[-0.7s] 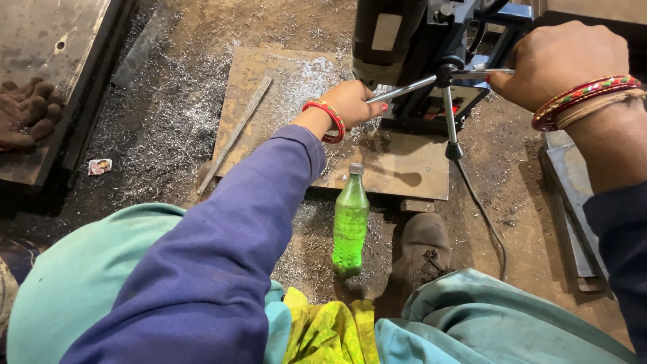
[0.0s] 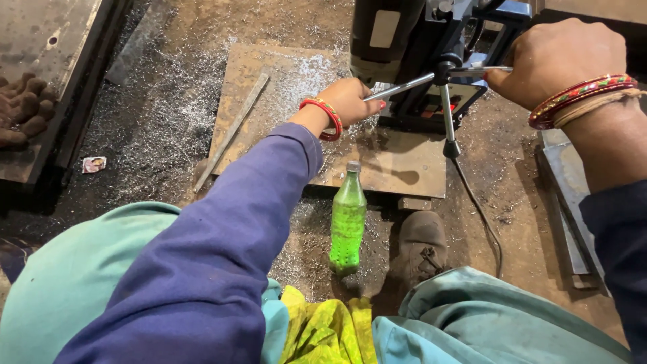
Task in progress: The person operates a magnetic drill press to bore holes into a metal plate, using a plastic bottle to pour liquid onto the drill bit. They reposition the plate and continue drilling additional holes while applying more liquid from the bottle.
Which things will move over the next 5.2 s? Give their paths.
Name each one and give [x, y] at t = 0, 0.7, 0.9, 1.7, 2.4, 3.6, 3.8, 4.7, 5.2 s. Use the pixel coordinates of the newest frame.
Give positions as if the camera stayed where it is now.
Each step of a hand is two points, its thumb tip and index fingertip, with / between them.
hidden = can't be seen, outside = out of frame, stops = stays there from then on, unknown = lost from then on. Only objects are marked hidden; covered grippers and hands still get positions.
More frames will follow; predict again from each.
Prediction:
right hand: [487, 78]/[529, 69] [504, 43]/[530, 66] [505, 43]/[529, 64] [505, 43]/[528, 67] [506, 42]/[526, 64] [500, 37]/[526, 58] [499, 36]/[525, 58] [504, 38]/[527, 59] [496, 33]/[523, 58]

